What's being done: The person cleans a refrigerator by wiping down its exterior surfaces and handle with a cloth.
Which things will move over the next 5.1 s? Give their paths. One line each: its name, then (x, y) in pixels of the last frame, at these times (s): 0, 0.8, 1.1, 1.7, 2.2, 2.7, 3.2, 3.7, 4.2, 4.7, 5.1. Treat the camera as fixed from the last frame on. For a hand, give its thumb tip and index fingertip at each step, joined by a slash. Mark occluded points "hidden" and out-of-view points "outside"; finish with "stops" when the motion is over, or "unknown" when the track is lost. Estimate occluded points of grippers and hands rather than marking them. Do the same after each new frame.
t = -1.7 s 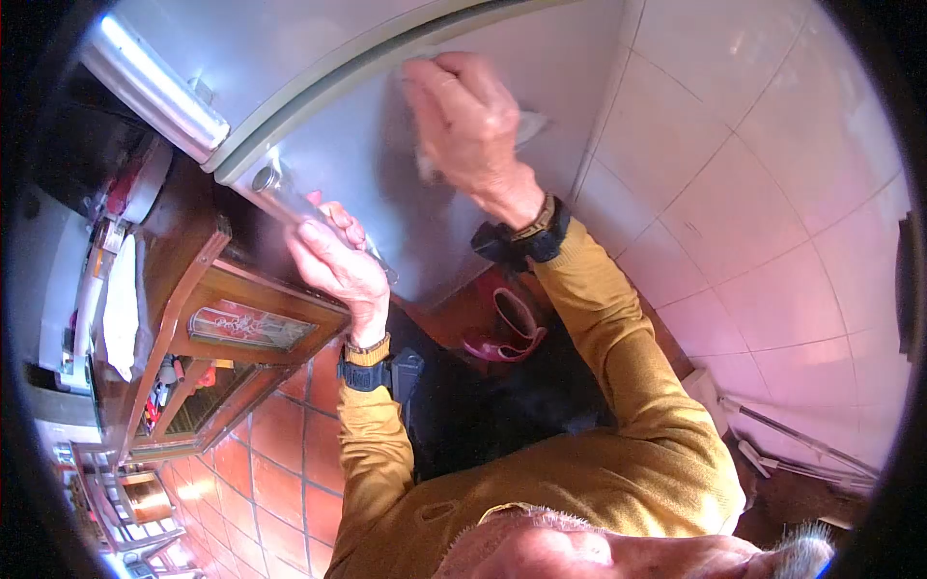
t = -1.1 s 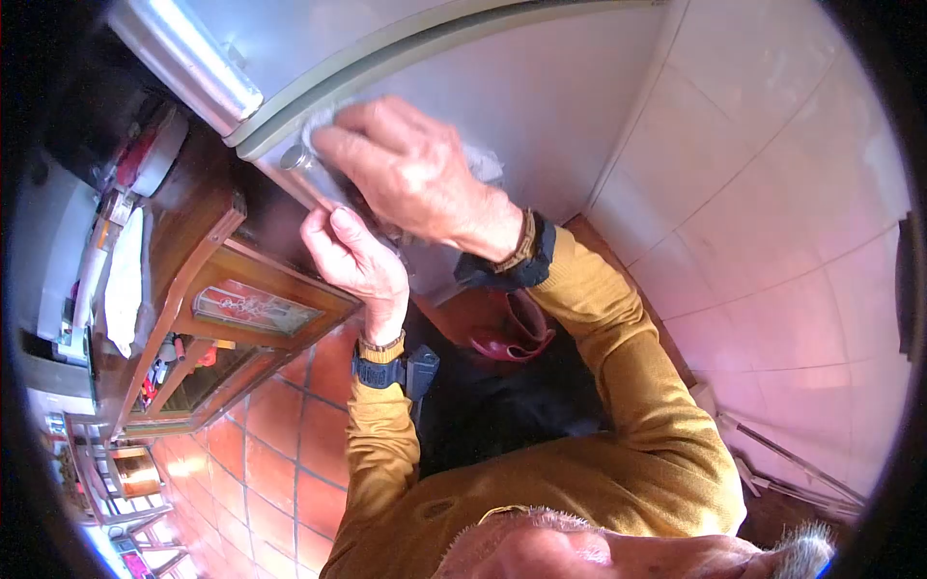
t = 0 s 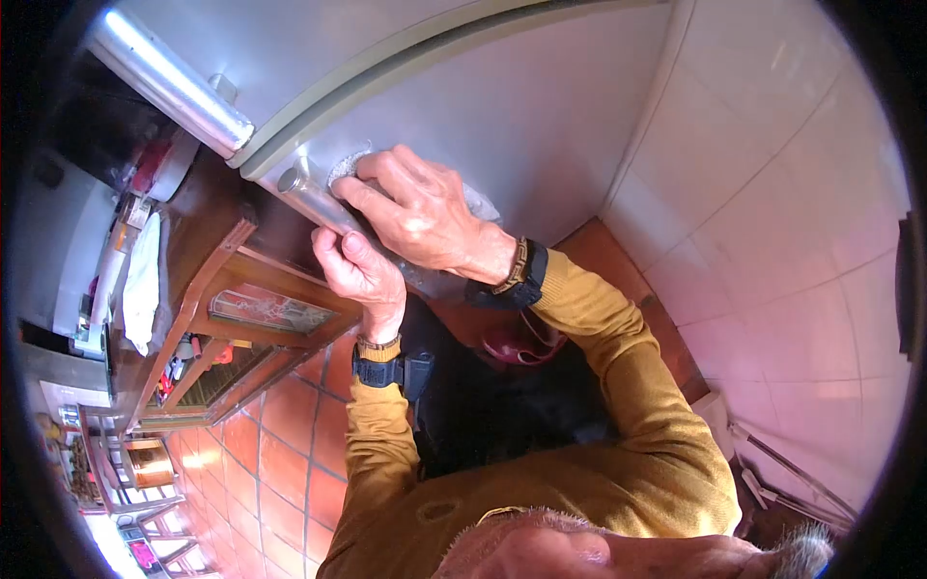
white-grey cleaning cloth: (472, 203) (476, 198) (451, 281) (418, 313) (410, 295) (412, 300) (424, 311) (426, 322) (408, 314) (376, 309) (352, 287)
left hand: (347, 236)/(337, 217) (353, 229)/(339, 218) (347, 233)/(336, 214) (352, 229)/(351, 206) (351, 234)/(348, 207) (345, 244)/(343, 207) (345, 241)/(345, 202) (348, 241)/(345, 200) (351, 236)/(355, 209) stops
right hand: (362, 207)/(343, 182) (381, 205)/(357, 192) (434, 268)/(423, 258) (412, 273)/(415, 258) (411, 254)/(409, 241) (411, 261)/(413, 249) (413, 273)/(419, 261) (415, 275)/(420, 263) (396, 257)/(404, 246) (347, 225)/(358, 209) (331, 214)/(309, 212)

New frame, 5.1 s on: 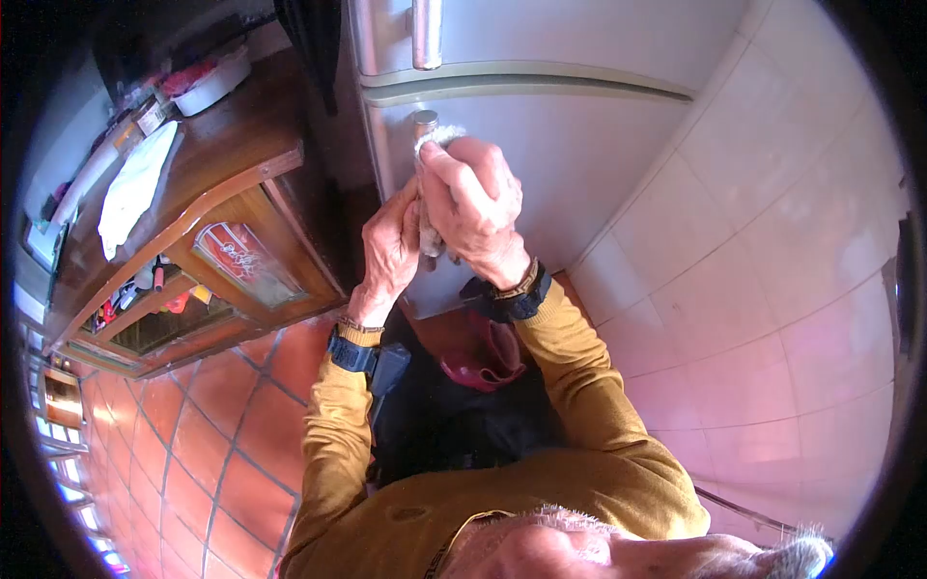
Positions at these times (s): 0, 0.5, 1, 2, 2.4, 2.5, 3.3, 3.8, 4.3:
white-grey cleaning cloth: (430, 232) (429, 231) (430, 213) (437, 189) (443, 190) (454, 208) (481, 329) (475, 336) (475, 341)
left hand: (418, 199)/(422, 175) (424, 204)/(420, 181) (426, 208)/(420, 182) (443, 213)/(411, 171) (444, 214)/(406, 163) (427, 209)/(401, 169) (429, 134)/(419, 119) (428, 134)/(418, 114) (423, 129)/(415, 116)
right hand: (431, 165)/(432, 151) (426, 180)/(420, 160) (431, 139)/(439, 123) (444, 120)/(453, 110) (447, 113)/(456, 107) (465, 141)/(472, 132) (482, 284)/(481, 281) (477, 293)/(476, 290) (477, 297)/(475, 294)

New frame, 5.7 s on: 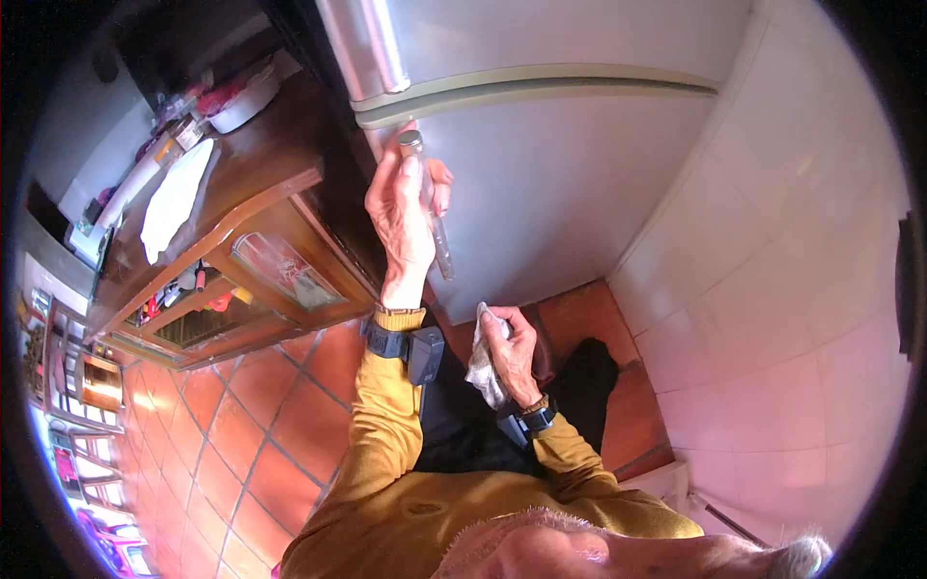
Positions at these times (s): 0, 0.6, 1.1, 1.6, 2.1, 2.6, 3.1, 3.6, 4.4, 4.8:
white-grey cleaning cloth: (485, 359) (481, 361) (481, 363) (481, 363) (483, 363) (483, 363) (477, 361) (484, 326) (497, 351) (498, 352)
left hand: (402, 157)/(412, 125) (403, 158)/(418, 128) (401, 153)/(424, 132) (407, 150)/(431, 134) (407, 153)/(427, 131) (403, 149)/(427, 130) (414, 153)/(436, 132) (414, 159)/(419, 135) (443, 245)/(437, 216) (442, 244)/(439, 226)
right hand: (486, 316)/(486, 316) (483, 321)/(484, 319) (482, 323)/(483, 323) (480, 326)/(482, 325) (482, 327)/(484, 323) (480, 328)/(482, 326) (475, 325)/(478, 321) (485, 289)/(489, 284) (500, 312)/(502, 308) (502, 314)/(503, 310)

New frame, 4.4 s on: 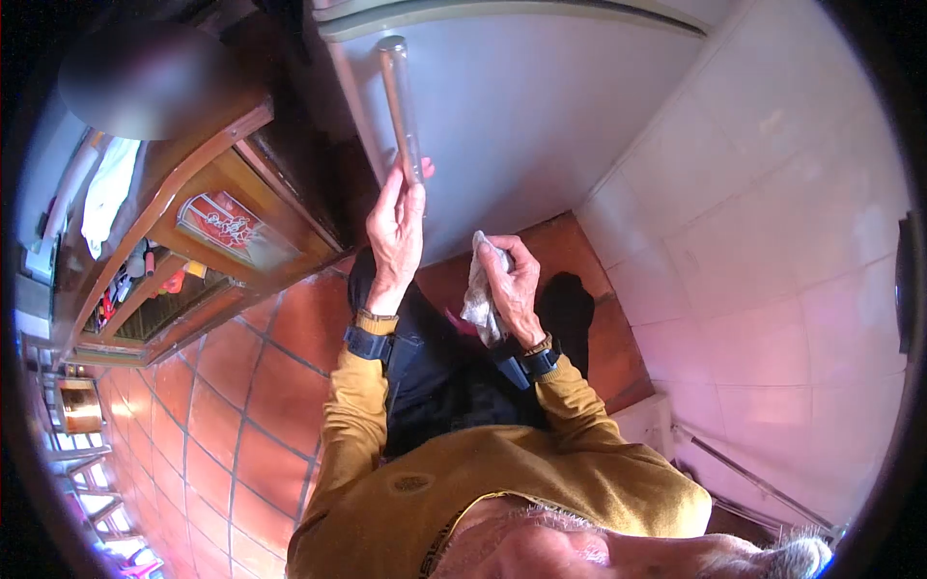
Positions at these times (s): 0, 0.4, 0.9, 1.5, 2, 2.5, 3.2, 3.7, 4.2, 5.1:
white-grey cleaning cloth: (481, 292) (482, 293) (479, 285) (467, 279) (401, 145) (401, 135) (393, 144) (417, 232) (457, 220) (433, 220)
left hand: (419, 177)/(409, 146) (417, 176)/(411, 157) (420, 173)/(420, 159) (414, 170)/(415, 154) (411, 177)/(389, 143) (404, 187)/(378, 155) (409, 174)/(390, 146) (359, 167)/(407, 138) (393, 189)/(399, 176) (379, 205)/(386, 180)
right hand: (482, 248)/(482, 245) (484, 251)/(484, 247) (481, 245)/(482, 238) (469, 241)/(470, 234) (420, 72)/(433, 62) (402, 55)/(424, 39) (395, 90)/(392, 66) (417, 209)/(415, 199) (461, 180)/(469, 164) (425, 197)/(434, 176)

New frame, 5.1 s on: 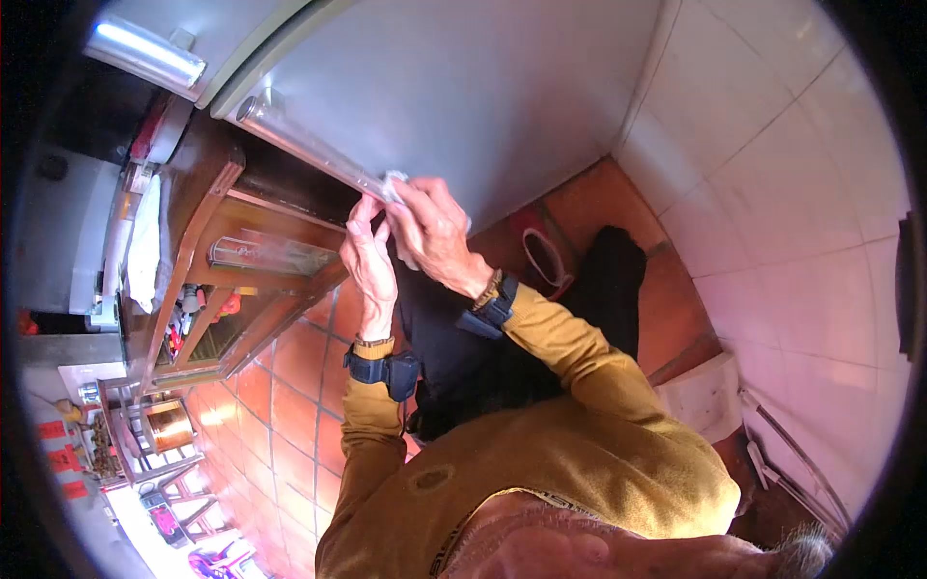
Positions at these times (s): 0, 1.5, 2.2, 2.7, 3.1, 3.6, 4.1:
white-grey cleaning cloth: (403, 224) (472, 254) (394, 273) (415, 302) (435, 291) (443, 284) (402, 282)
left hand: (348, 223)/(365, 188) (457, 300)/(445, 274) (354, 274)/(368, 254) (330, 268)/(348, 253) (368, 284)/(379, 241) (377, 289)/(400, 274) (333, 274)/(348, 247)
right hand: (390, 202)/(391, 180) (485, 185)/(450, 207) (431, 301)/(422, 265) (434, 291)/(435, 286) (429, 240)/(414, 255) (492, 193)/(476, 198) (461, 254)/(469, 216)

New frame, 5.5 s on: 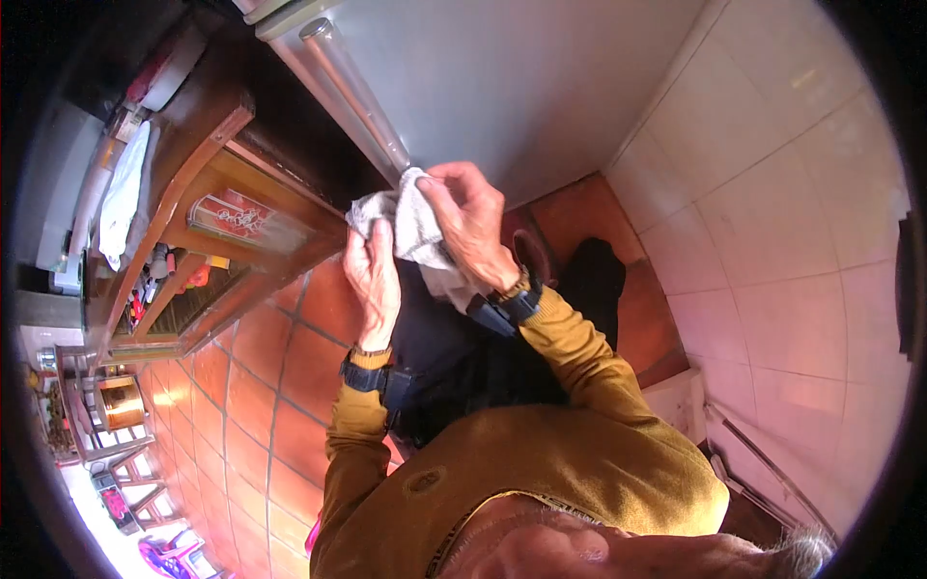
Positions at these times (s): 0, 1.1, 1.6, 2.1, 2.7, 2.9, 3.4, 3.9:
white-grey cleaning cloth: (413, 229) (410, 201) (411, 204) (405, 203) (404, 199) (404, 200) (406, 198) (413, 202)
left hand: (377, 222)/(381, 203) (387, 192)/(395, 175) (392, 200)/(402, 183) (396, 188)/(397, 183) (402, 189)/(403, 186) (407, 193)/(404, 191) (407, 191)/(407, 183) (411, 191)/(409, 182)

